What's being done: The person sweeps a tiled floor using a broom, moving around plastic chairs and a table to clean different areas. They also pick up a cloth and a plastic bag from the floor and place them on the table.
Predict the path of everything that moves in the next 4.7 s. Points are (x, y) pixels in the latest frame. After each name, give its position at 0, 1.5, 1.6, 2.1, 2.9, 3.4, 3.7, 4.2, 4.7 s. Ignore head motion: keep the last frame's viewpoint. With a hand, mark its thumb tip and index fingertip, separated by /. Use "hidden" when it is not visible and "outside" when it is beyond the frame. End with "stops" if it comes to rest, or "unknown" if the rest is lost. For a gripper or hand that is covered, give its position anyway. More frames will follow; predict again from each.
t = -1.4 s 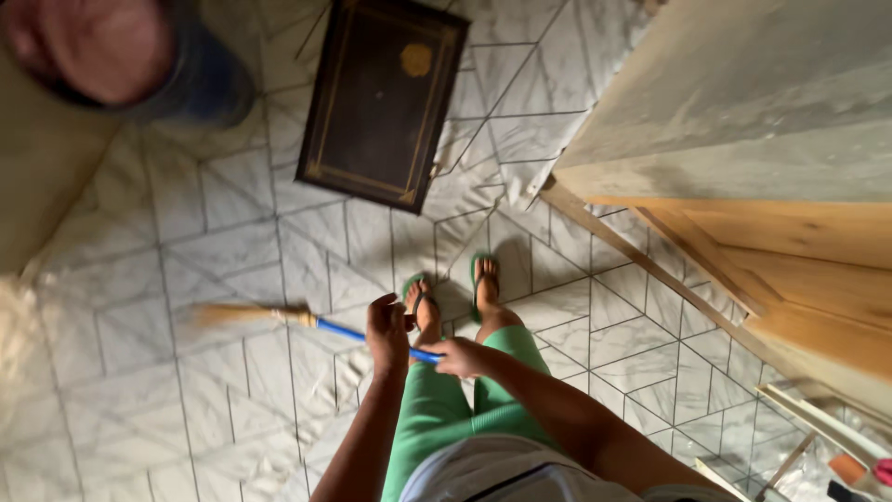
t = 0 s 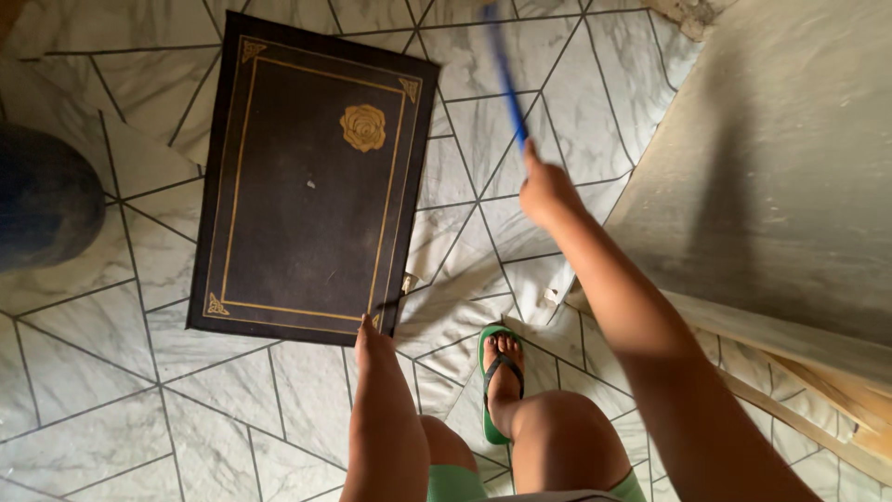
straw broom with blue handle: (495, 28) (393, 399) outside (240, 70) outside outside outside outside outside
dark doormat with gold border: (315, 181) outside outside outside outside (92, 278) (211, 255) (238, 88) outside
left hand: (362, 308)/(375, 313) outside unknown
right hand: (534, 181)/(534, 139) (487, 487)/(458, 442) outside (514, 190)/(479, 163) outside/(182, 15) outside (116, 124)/(135, 149) outside outside

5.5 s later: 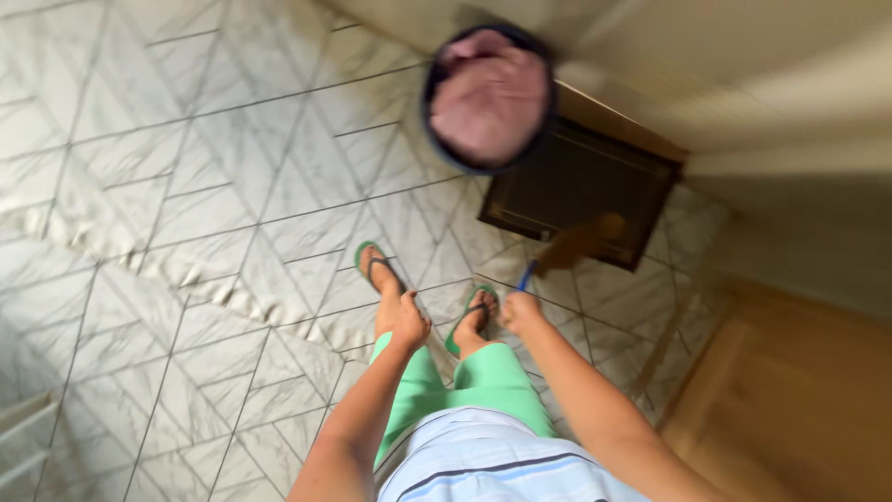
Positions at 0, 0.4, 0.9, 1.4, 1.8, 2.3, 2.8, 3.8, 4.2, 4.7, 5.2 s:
straw broom with blue handle: (537, 264) (313, 187) (366, 108) (288, 129) (435, 203) (565, 207) (423, 124) (282, 46) outside (106, 12) (275, 249)
blue bucket with pink laundry: (488, 98) (488, 98) (488, 98) (488, 98) (492, 116) (447, 94) (305, 159) (298, 205) (343, 158) (416, 70) (402, 80)
left hand: (425, 315)/(412, 286) (324, 282)/(304, 261) (302, 264)/(280, 248) (408, 156)/(399, 145) (464, 168)/(456, 164) (404, 158)/(402, 150) (301, 227)/(291, 222) (298, 269)/(276, 274) (337, 217)/(305, 216) (398, 124)/(377, 113) (411, 205)/(399, 195)
right hand: (503, 292)/(509, 296) (310, 226)/(315, 229) (370, 194)/(377, 188) (379, 244)/(370, 219) (521, 303)/(503, 271) (628, 347)/(621, 330) (430, 179)/(433, 175) (310, 96)/(314, 95) (271, 101)/(263, 82) (286, 77)/(276, 63) (337, 187)/(336, 200)

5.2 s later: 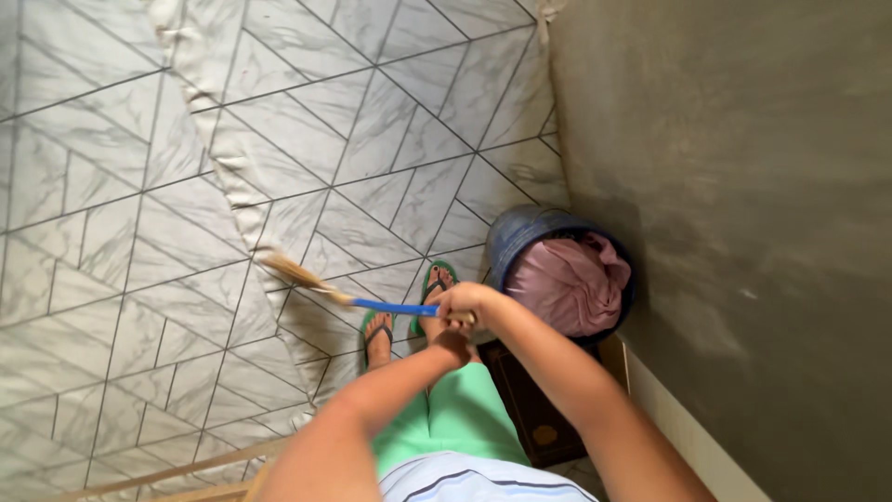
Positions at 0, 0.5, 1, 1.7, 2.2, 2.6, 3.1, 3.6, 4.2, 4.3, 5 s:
straw broom with blue handle: (353, 301) (423, 49) (505, 110) (261, 140) (307, 25) outside (212, 55) (90, 66) outside outside outside
left hand: (468, 351)/(465, 326) (402, 331)/(391, 308) (403, 279)/(398, 259) (334, 151)/(329, 138) (275, 148)/(269, 150) (270, 90)/(268, 93) (194, 74)/(195, 76) (76, 111)/(62, 111) outside outside outside
right hand: (444, 315)/(429, 310) (505, 181)/(492, 153) (561, 182)/(551, 164) (412, 216)/(398, 198) (371, 11)/(364, 6) (352, 19)/(348, 26) outside/(275, 1) (233, 62)/(247, 76) outside outside outside/(70, 2)

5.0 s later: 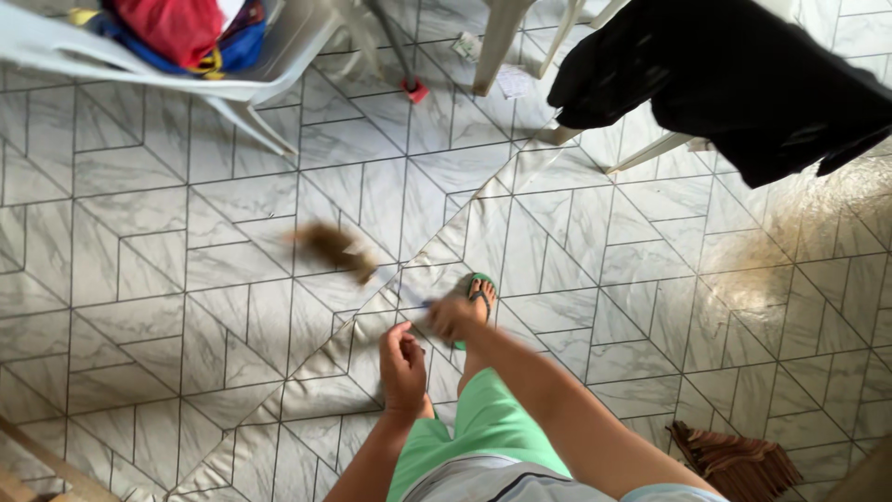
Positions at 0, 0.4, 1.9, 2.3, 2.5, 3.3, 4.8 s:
straw broom with blue handle: (379, 279) (561, 156) (773, 185) (795, 157) (852, 148) outside (542, 117)
white plastic chair draped with black clothing: (704, 84) (704, 84) (689, 66) (695, 58) (717, 53) (851, 90) outside
white plastic chair: (509, 35) (509, 35) (509, 35) (509, 35) (509, 35) (509, 35) outside
left hand: (414, 342)/(407, 324) (466, 298)/(462, 280) (762, 54)/(743, 97) (695, 58)/(689, 67) (720, 67)/(713, 75) (883, 156)/(873, 164) outside
right hand: (427, 320)/(425, 321) (539, 233)/(533, 231) (719, 243)/(711, 245) (761, 171)/(743, 171) (840, 108)/(801, 110) outside (578, 138)/(576, 147)

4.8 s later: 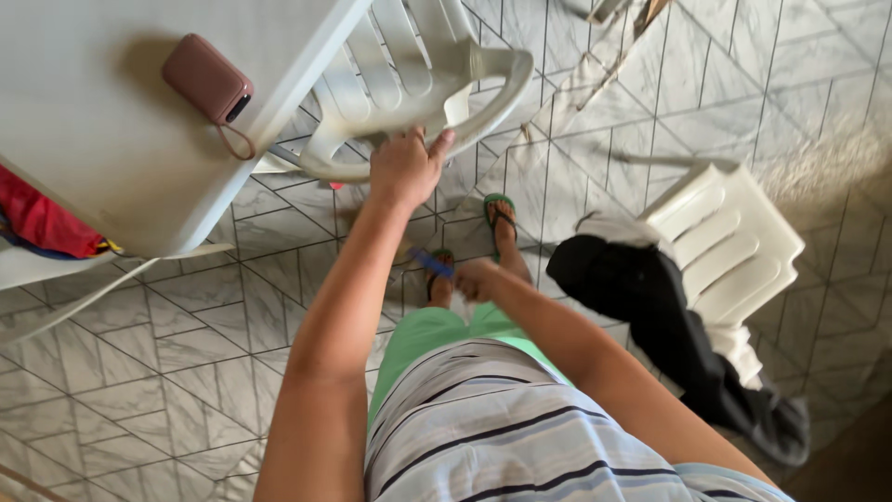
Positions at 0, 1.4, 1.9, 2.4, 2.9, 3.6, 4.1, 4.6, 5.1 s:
straw broom with blue handle: (418, 255) (487, 82) (337, 198) (362, 228) (372, 146) (356, 91) stops
white plastic chair: (411, 91) (415, 215) (368, 317) (363, 356) (364, 348) stops
greenish printed paper scrap: (382, 132) (382, 132) (382, 132) (382, 132) (382, 132) (382, 132) (382, 130) (381, 116) (430, 90)
thin white crumpled scrap: (427, 162) (427, 162) (427, 162) (427, 162) (427, 162) (427, 162) (430, 157) (424, 154) (430, 140)
left hand: (448, 132)/(423, 138) (469, 283)/(462, 287) (430, 353)/(436, 368) (382, 324)/(360, 337) (450, 179)/(438, 177) (430, 173)/(427, 174) (430, 165)/(412, 172) (424, 161)/(417, 165) (432, 147)/(422, 156)
right hand: (453, 274)/(454, 280) (532, 177)/(526, 179) (426, 242)/(428, 246) (455, 198)/(452, 200) (505, 76)/(496, 87) (472, 73)/(463, 71) (398, 131)/(386, 133) (387, 110)/(384, 97) (442, 60)/(434, 66)

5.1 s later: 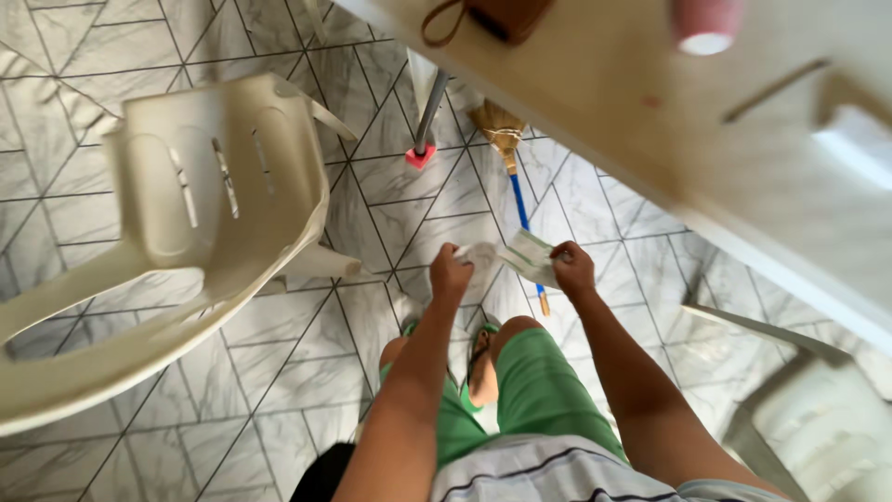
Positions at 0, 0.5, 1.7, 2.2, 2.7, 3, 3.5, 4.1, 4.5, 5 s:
greenish printed paper scrap: (530, 257) (848, 467) outside outside outside stops
thin white crumpled scrap: (477, 262) (577, 337) (601, 92) outside outside stops
pinkish-brown power bank with strap: (507, 17) (507, 17) (507, 17) outside outside outside outside stops
small pink bottle: (707, 21) (707, 21) (707, 21) (707, 21) outside outside outside outside stops
thin metal nail tool: (775, 89) (775, 89) (775, 89) (775, 89) (775, 89) (775, 89) (755, 101) (867, 111) hidden hidden
small white rectangular case: (857, 144) (857, 144) (857, 144) (857, 144) (857, 144) (857, 144) (857, 144) (833, 133) (860, 75) outside
left hand: (469, 265)/(458, 254) (530, 314)/(516, 290) (562, 87)/(535, 26) outside (566, 2)/outside outside outside (664, 94)/outside (686, 322)/(729, 295) (658, 226)/(691, 210)
right hand: (559, 265)/(552, 257) (621, 329)/(622, 304) (636, 115)/(639, 103) (609, 2)/outside (636, 55)/(721, 11) outside (702, 131)/(735, 137) (796, 179)/(850, 124) (780, 124)/(845, 89) (639, 14)/outside

